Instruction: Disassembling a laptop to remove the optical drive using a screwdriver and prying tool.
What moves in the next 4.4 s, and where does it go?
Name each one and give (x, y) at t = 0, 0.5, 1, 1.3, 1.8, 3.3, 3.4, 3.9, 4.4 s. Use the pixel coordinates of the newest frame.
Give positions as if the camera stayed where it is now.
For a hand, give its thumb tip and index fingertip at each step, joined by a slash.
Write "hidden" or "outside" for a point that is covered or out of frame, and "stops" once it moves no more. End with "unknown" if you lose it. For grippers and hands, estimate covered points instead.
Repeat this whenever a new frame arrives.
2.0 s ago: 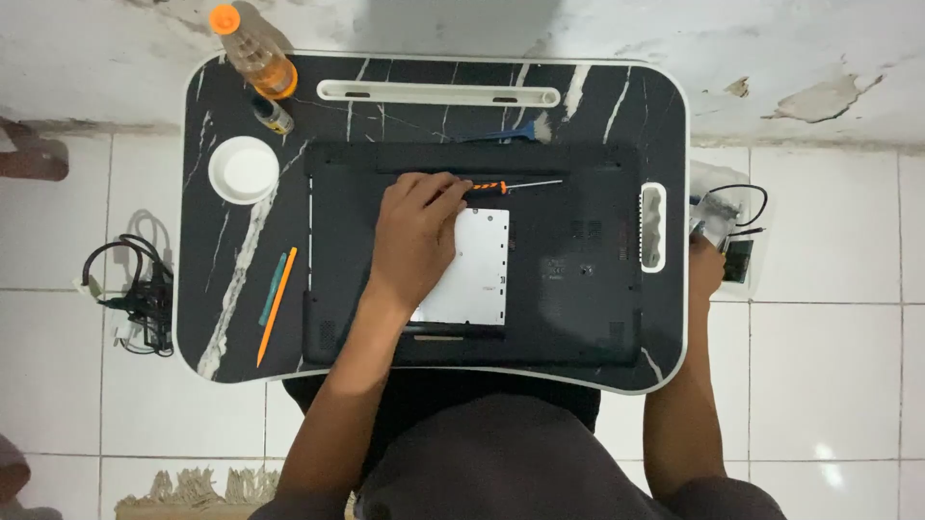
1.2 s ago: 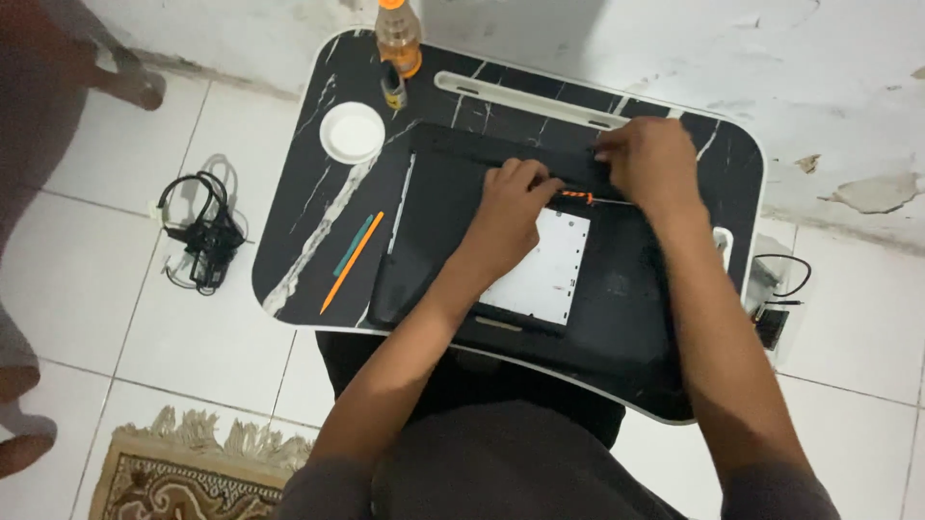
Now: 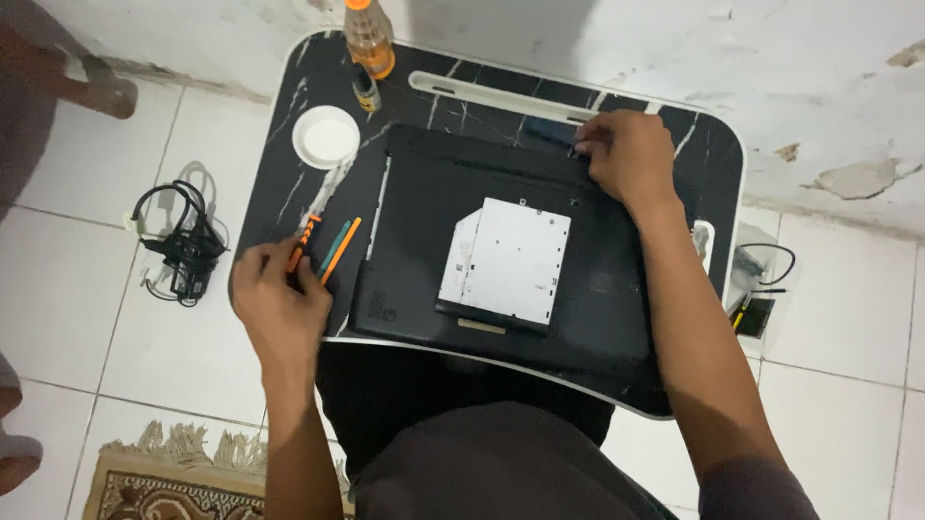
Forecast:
small blue brush: (556, 139) (512, 199) (303, 172) (297, 201) (291, 208) (289, 216) stops
silver optical drive: (506, 264) (506, 264) (506, 264) (506, 264) (506, 264) (501, 251) (495, 251) (502, 250) (465, 224)
left hand: (302, 260)/(298, 242) (503, 210)/(502, 186) (290, 196)/(287, 195) (271, 228)/(274, 224) (275, 245)/(267, 224) (504, 321)/(438, 214) (502, 323)/(437, 205) (491, 324)/(445, 186) (427, 236)/(392, 171)
right hand: (587, 142)/(584, 139) (554, 174)/(530, 187) (619, 173)/(621, 153) (662, 189)/(663, 170) (649, 182)/(646, 171) (629, 183)/(632, 161) (626, 181)/(629, 162) (540, 250)/(536, 184) (547, 249)/(534, 196)

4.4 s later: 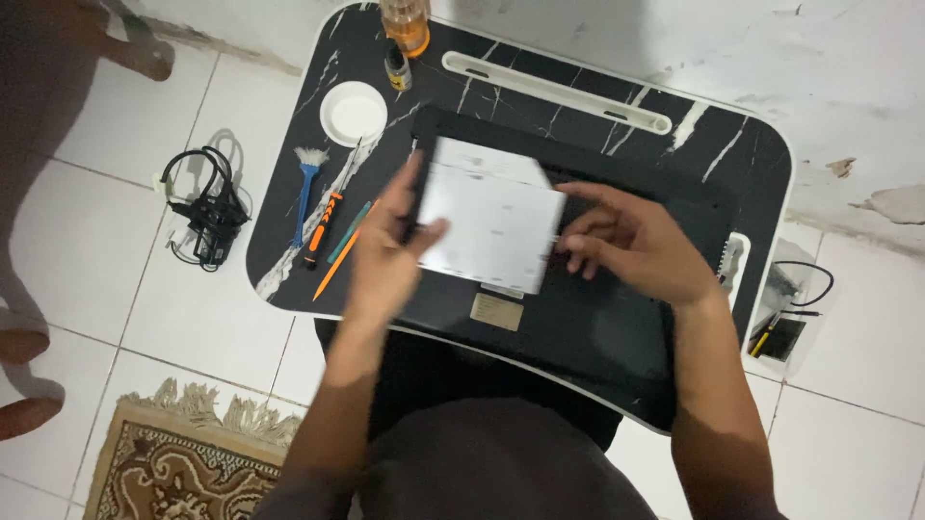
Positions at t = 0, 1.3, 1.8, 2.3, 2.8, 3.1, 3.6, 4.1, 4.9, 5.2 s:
orange and black screwdriver: (328, 215) (328, 215) (328, 215) (328, 215) (328, 215) (328, 215) (328, 243) (325, 246) (306, 243) (298, 250)
silver optical drive: (484, 214) (346, 164) (354, 172) (369, 177) (368, 179) (368, 177) (368, 177) (367, 186) stops
orange plastic spudger: (338, 263) (338, 263) (338, 263) (338, 263) (338, 263) (338, 263) (348, 243) (337, 250) hidden hidden
teal prying tool: (348, 233) (348, 233) (348, 233) (348, 233) (348, 233) (348, 233) (340, 245) (335, 250) hidden hidden
left hand: (444, 223)/(414, 153) (307, 168)/(297, 103) (354, 181)/(297, 126) (376, 195)/(334, 143) (364, 234)/(324, 148) (353, 242)/(315, 192) (355, 246)/(315, 220) (350, 241)/(335, 239) (304, 258)/(303, 242) (299, 270)/(294, 258)
right hand: (567, 248)/(558, 191) (671, 171)/(675, 149) (669, 175)/(668, 154) (668, 176)/(665, 154) (665, 177)/(661, 156) (668, 176)/(662, 155) (473, 220)/(451, 183) (305, 181)/(332, 189) (323, 174)/(329, 190) (325, 175)/(329, 191)

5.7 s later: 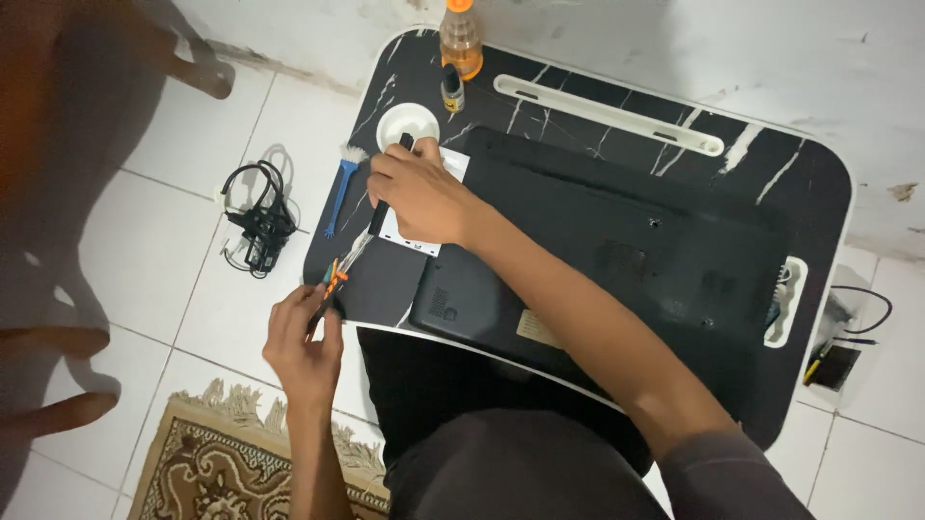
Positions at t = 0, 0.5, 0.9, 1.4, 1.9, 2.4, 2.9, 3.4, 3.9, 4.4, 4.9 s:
orange and black screwdriver: (332, 287) (332, 293) (293, 264) (376, 160) (406, 145) (402, 151) stops
silver optical drive: (419, 199) (421, 202) (418, 203) (421, 198) (436, 200) (451, 188) (457, 185) (450, 195) (443, 198) stops
orange plastic spudger: (334, 273) (329, 281) (294, 256) (361, 203) (417, 158) (408, 192) stops
teal prying tool: (328, 274) (322, 282) (287, 252) (346, 190) (396, 137) (404, 138) stops
left hand: (324, 304)/(327, 292) (315, 307)/(319, 299) (296, 274)/(293, 269) (374, 173)/(373, 165) (402, 170)/(394, 138) (479, 202)/(448, 143) (483, 204)/(463, 141) (456, 203)/(451, 144) (442, 196)/(433, 174) (433, 192)/(432, 174) (444, 198)/(446, 179)
right hand: (383, 191)/(383, 201) (383, 196)/(389, 204) (378, 199)/(389, 203) (393, 202)/(399, 209) (451, 233)/(423, 209) (741, 248)/(745, 215) (756, 241)/(764, 205) (756, 240)/(756, 212) (753, 241)/(749, 217) stops

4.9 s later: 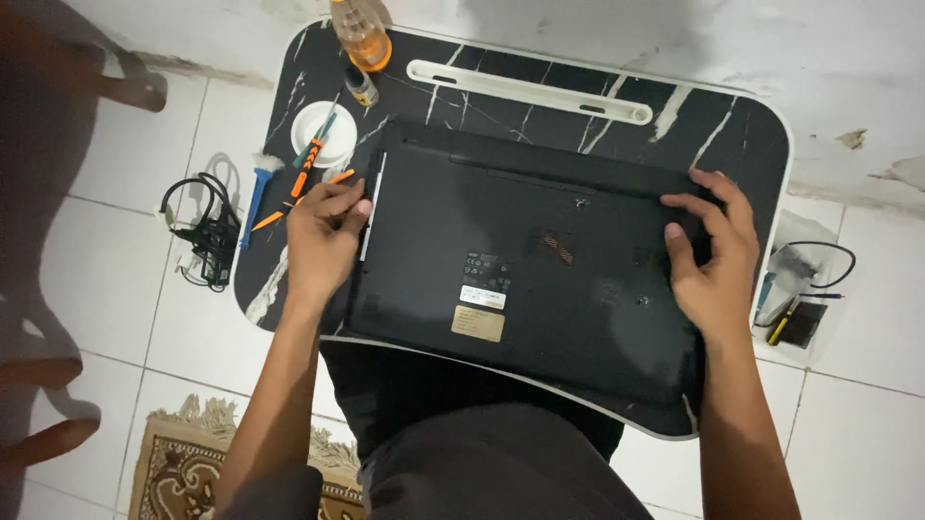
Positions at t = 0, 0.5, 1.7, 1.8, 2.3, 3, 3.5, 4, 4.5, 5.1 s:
left hand: (364, 204)/(366, 183) (393, 214)/(369, 184) (367, 204)/(367, 185) (368, 205)/(367, 187) (437, 257)/(353, 224) (428, 304)/(351, 265) (374, 162)/(347, 203) (373, 166)/(376, 155) (373, 163)/(381, 189) (373, 173)/(385, 189)
right hand: (677, 224)/(667, 200) (671, 221)/(665, 203) (676, 224)/(665, 204) (675, 221)/(665, 205) (675, 227)/(716, 184) (585, 192)/(624, 159) (606, 194)/(649, 168) (612, 194)/(650, 170) (613, 200)/(650, 172) (602, 202)/(631, 173)

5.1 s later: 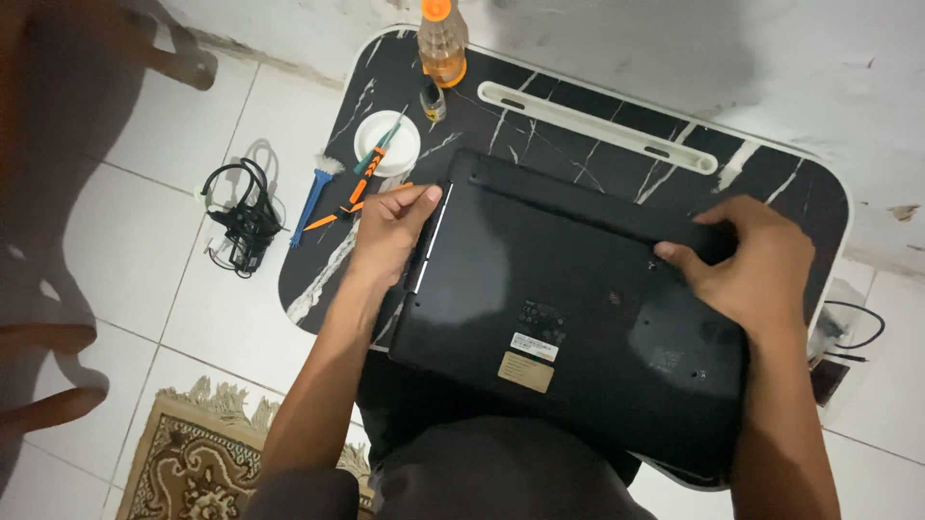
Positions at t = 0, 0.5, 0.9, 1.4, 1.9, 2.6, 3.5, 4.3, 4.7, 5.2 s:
silver optical drive: (429, 237) (438, 232) (432, 232) (426, 235) (418, 241) (421, 245) (399, 270) hidden hidden hidden
black Acer laptop: (581, 305) (582, 297) (582, 298) (577, 293) (576, 301) (577, 302) (591, 331) (628, 436) (615, 434) (585, 382)
left hand: (438, 190)/(447, 207) (446, 199)/(447, 180) (418, 213)/(442, 180) (431, 232)/(429, 190) (413, 228)/(414, 205) (422, 235)/(421, 224) (446, 302)/(430, 278) outside outside outside/(493, 447)
right hand: (662, 246)/(694, 221) (667, 238)/(698, 222) (686, 234)/(715, 216) (673, 232)/(699, 212) (672, 237)/(700, 215) (685, 238)/(718, 213) (735, 315)/(779, 272) (894, 415)/(914, 447) (819, 441)/(801, 426) (703, 383)/(717, 378)

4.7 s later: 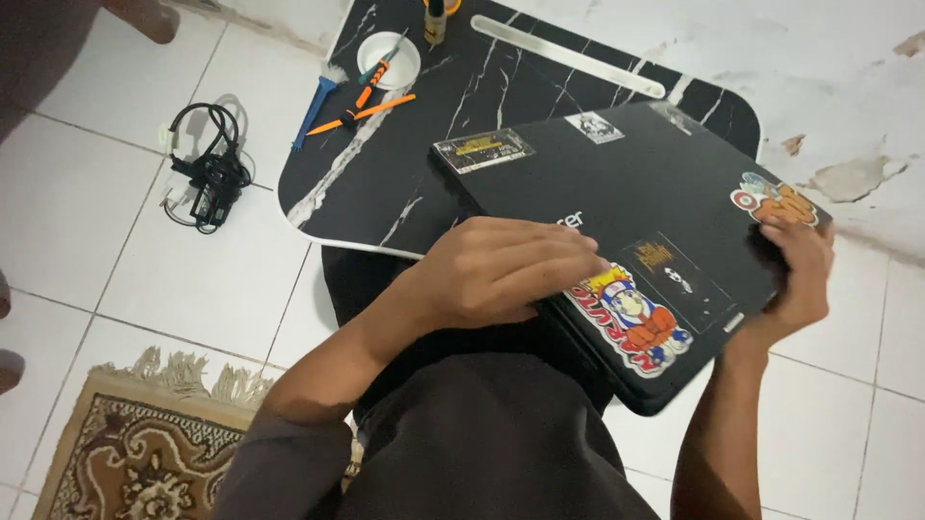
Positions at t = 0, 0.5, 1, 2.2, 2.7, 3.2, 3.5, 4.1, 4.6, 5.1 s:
silver optical drive: hidden hidden hidden hidden hidden hidden hidden (666, 261) (853, 205) outside
black Acer laptop: (636, 238) (602, 212) (603, 214) (612, 223) (612, 223) (618, 218) (612, 216) (654, 166) (806, 135) outside
left hand: (568, 280)/(598, 266) (522, 297)/(544, 240) (544, 299)/(498, 211) (481, 307)/(519, 228) (486, 308)/(517, 229) (455, 261)/(494, 186) (502, 284)/(490, 198) (578, 168)/(480, 68) (707, 171)/(556, 101) outside
right hand: (781, 238)/(767, 232) (686, 231)/(698, 218) (667, 242)/(688, 219) (508, 370)/(572, 302) (516, 350)/(569, 314) (586, 320)/(668, 286) (639, 351)/(656, 282) (769, 327)/(750, 224) (918, 252)/outside outside

